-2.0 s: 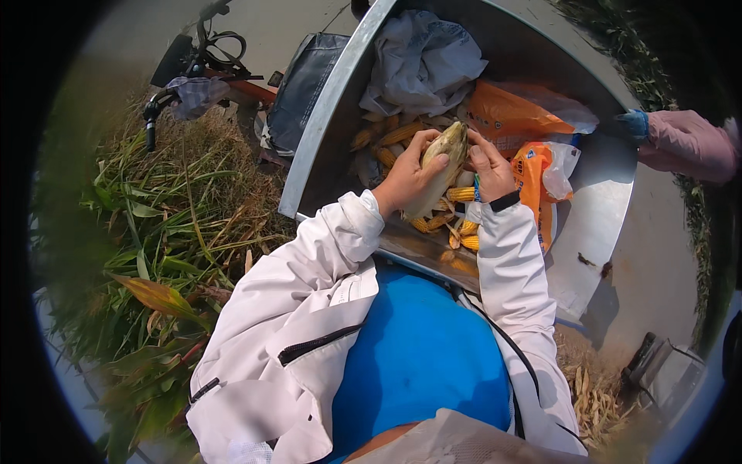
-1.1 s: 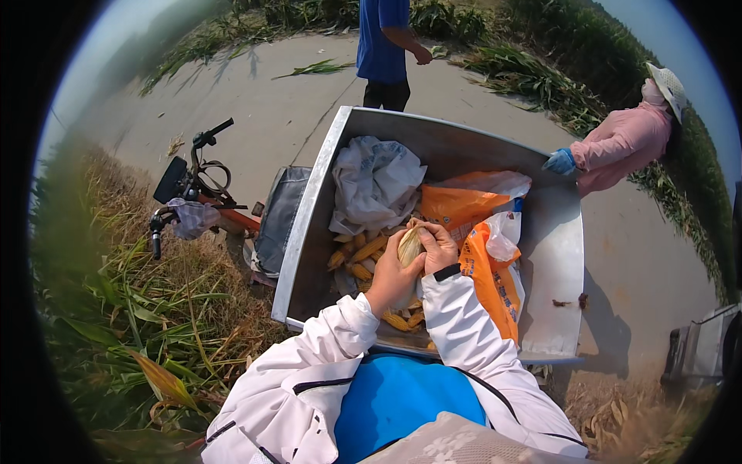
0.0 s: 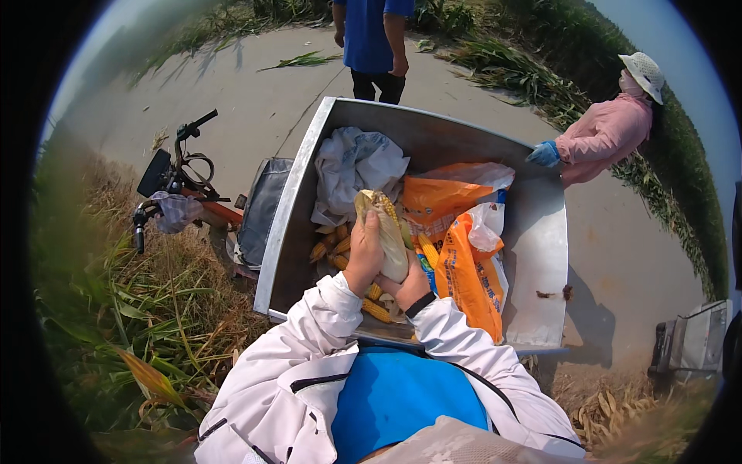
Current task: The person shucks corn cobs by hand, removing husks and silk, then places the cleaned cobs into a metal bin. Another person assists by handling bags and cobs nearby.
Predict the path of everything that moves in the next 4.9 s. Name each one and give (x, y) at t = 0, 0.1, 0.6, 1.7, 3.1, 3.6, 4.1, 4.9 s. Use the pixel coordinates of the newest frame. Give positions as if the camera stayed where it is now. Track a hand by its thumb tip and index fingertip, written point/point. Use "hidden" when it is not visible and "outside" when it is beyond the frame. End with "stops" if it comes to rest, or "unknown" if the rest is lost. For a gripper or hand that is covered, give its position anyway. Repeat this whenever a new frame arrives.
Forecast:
ear of corn: (386, 235) (387, 236) (378, 233) (372, 241) (407, 243) (438, 256) (438, 259) (340, 252)
left hand: (371, 213)/(384, 204) (367, 211)/(387, 205) (347, 199)/(367, 193) (336, 208)/(350, 217) (413, 231)/(416, 232) (446, 243)/(447, 246) (446, 241)/(450, 244) (353, 243)/(348, 244)
right hand: (374, 278)/(395, 246) (374, 278)/(396, 246) (370, 278)/(397, 243) (371, 266)/(391, 233) (398, 294)/(397, 282) (424, 304)/(425, 293) (429, 307)/(429, 299) (588, 309)/(598, 296)

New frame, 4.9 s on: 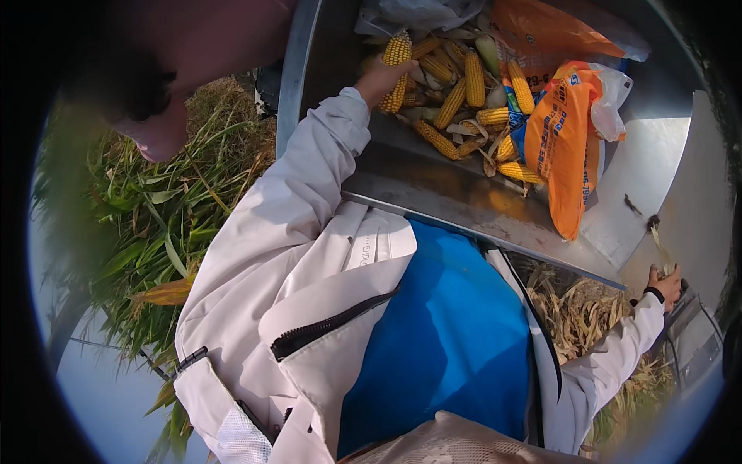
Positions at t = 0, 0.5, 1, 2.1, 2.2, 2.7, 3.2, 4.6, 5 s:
ear of corn: (395, 72) (380, 99) stops
ear of corn: hidden hidden hidden hidden hidden hidden hidden (494, 128) (484, 111)
left hand: (415, 65)/(407, 64) (443, 136)/(443, 113) (450, 144)/(455, 118) (469, 171)/(472, 166) (456, 175)/(459, 170) (458, 166)/(460, 162) (403, 124)/(389, 115) (483, 139)/(483, 125) (488, 134)/(488, 132)
right hand: (661, 262)/(675, 258) (577, 237)/(576, 236) (578, 246)/(577, 244) (574, 243)/(576, 241) (573, 244)/(575, 242) (574, 244)/(575, 243) (575, 244)/(576, 244) (490, 140)/(495, 118) (498, 137)/(498, 126)

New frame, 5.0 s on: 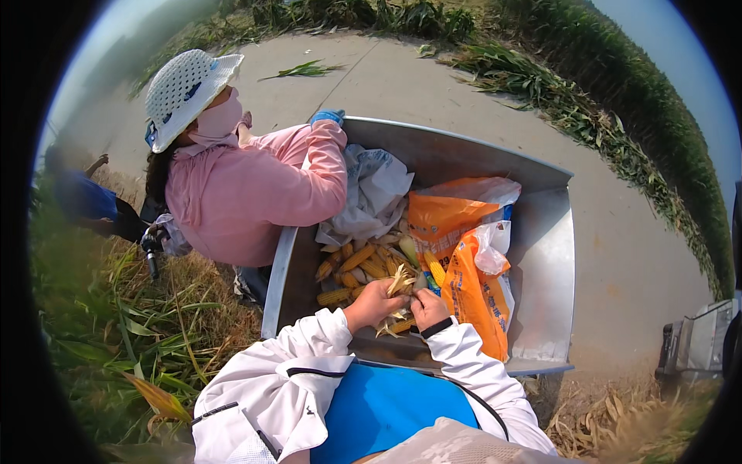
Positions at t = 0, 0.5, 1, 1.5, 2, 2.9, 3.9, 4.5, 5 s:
ear of corn: (401, 284) (419, 291) (448, 279) (431, 285) (428, 275) (407, 270) (396, 276) (395, 278) (462, 245)
left hand: (405, 298)/(405, 297) (419, 303)/(420, 295) (395, 310)/(397, 316) (431, 307)/(418, 287) (429, 307)/(415, 290) (405, 271)/(401, 273) (373, 240)/(397, 257) (371, 245)/(389, 254) (380, 276)/(385, 290)
right hand: (413, 299)/(412, 292) (433, 279)/(431, 276) (506, 237)/(498, 233) (454, 240)/(448, 237) (437, 253)/(429, 246) (446, 248)/(437, 250) (390, 319)/(395, 290) (392, 304)/(405, 265) (479, 234)/(459, 235)

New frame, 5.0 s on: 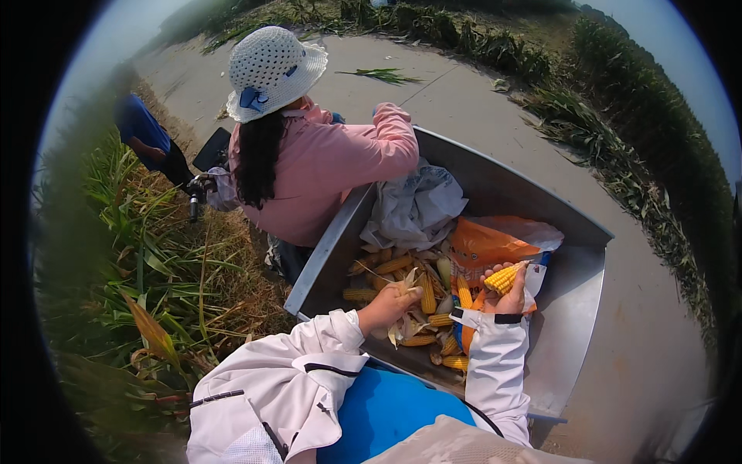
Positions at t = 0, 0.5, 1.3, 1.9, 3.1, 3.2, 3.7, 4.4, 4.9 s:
ear of corn: (503, 278) (429, 310) (459, 311) (449, 325) (422, 311) (407, 283) (411, 291) (411, 291) hidden
ear of corn: hidden hidden hidden hidden hidden hidden hidden (392, 300) (437, 302)
pale corn husk: hidden hidden hidden hidden (508, 358) (606, 374) hidden hidden hidden
left hand: (422, 283)/(422, 299) (426, 270)/(424, 289) (435, 325)/(433, 312) (442, 288)/(455, 297) (431, 282)/(439, 301) (409, 257)/(413, 269) (384, 298)/(382, 296) (387, 297)/(392, 292) (454, 289)/(456, 292)
right hand: (522, 272)/(504, 268) (433, 310)/(436, 297) (462, 326)/(466, 294) (441, 303)/(455, 295) (520, 367)/(528, 362) (600, 385)/(616, 377) (510, 395)/(508, 398) (512, 401)/(510, 404) (501, 386)/(503, 378)

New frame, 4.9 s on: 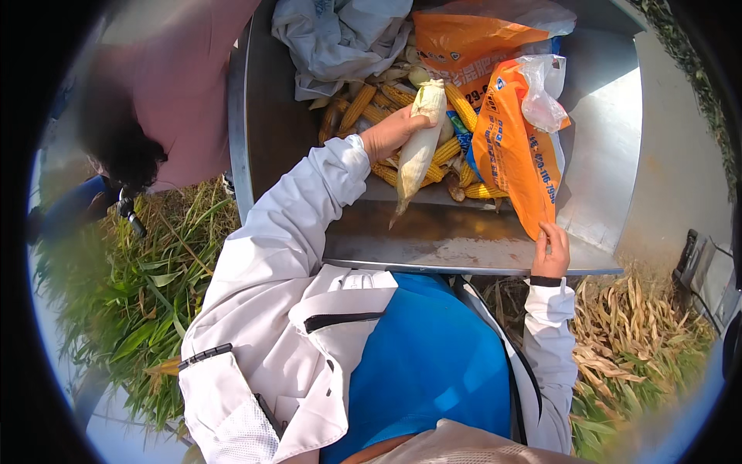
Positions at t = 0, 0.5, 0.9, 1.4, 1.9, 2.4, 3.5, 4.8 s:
ear of corn: (420, 142) (430, 164) (421, 201) (425, 199) (411, 148) (338, 130) (391, 185) (351, 166)
pale corn husk: hidden hidden hidden hidden hidden (439, 183) (384, 234) (401, 247)
left hand: (436, 118)/(441, 116) (419, 115)/(447, 134) (421, 136)/(444, 162) (417, 141)/(443, 157) (414, 150)/(419, 123) (298, 80)/(317, 80) (389, 145)/(383, 89) (341, 141)/(369, 142)
right hand: (544, 234)/(545, 224) (446, 218)/(449, 204) (425, 243)/(412, 237) (421, 197)/(425, 182) (435, 158)/(428, 142) (497, 155)/(481, 158) (454, 94)/(423, 121) (381, 230)/(383, 202)

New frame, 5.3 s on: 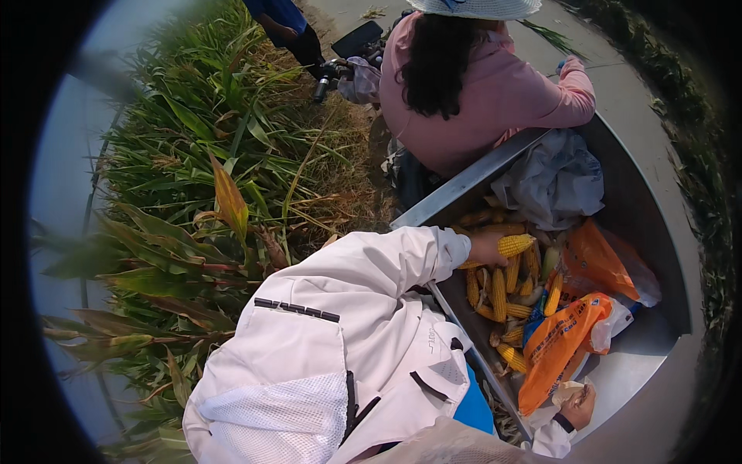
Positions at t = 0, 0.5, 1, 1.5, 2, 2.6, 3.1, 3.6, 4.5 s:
ear of corn: hidden hidden hidden (527, 255) (564, 287) (561, 288) (560, 282) (538, 228) (529, 238)
corn husk with cob stub: hidden hidden hidden hidden hidden hidden hidden (531, 311) (566, 352)
left hand: (507, 263)/(507, 246) (459, 261)/(462, 253) (528, 259)/(538, 256) (516, 267)/(518, 254) (554, 314)/(558, 289) (556, 313)/(559, 278) (556, 313)/(562, 274) (554, 225)/(551, 224) (544, 244)/(538, 237)
right hand: (583, 393)/(589, 385) (532, 402)/(530, 403) (527, 415)/(527, 415) (527, 408)/(531, 408) (547, 300)/(565, 291) (588, 286)/(577, 269) (587, 288)/(576, 278) (538, 311)/(540, 298) (569, 356)/(570, 348)

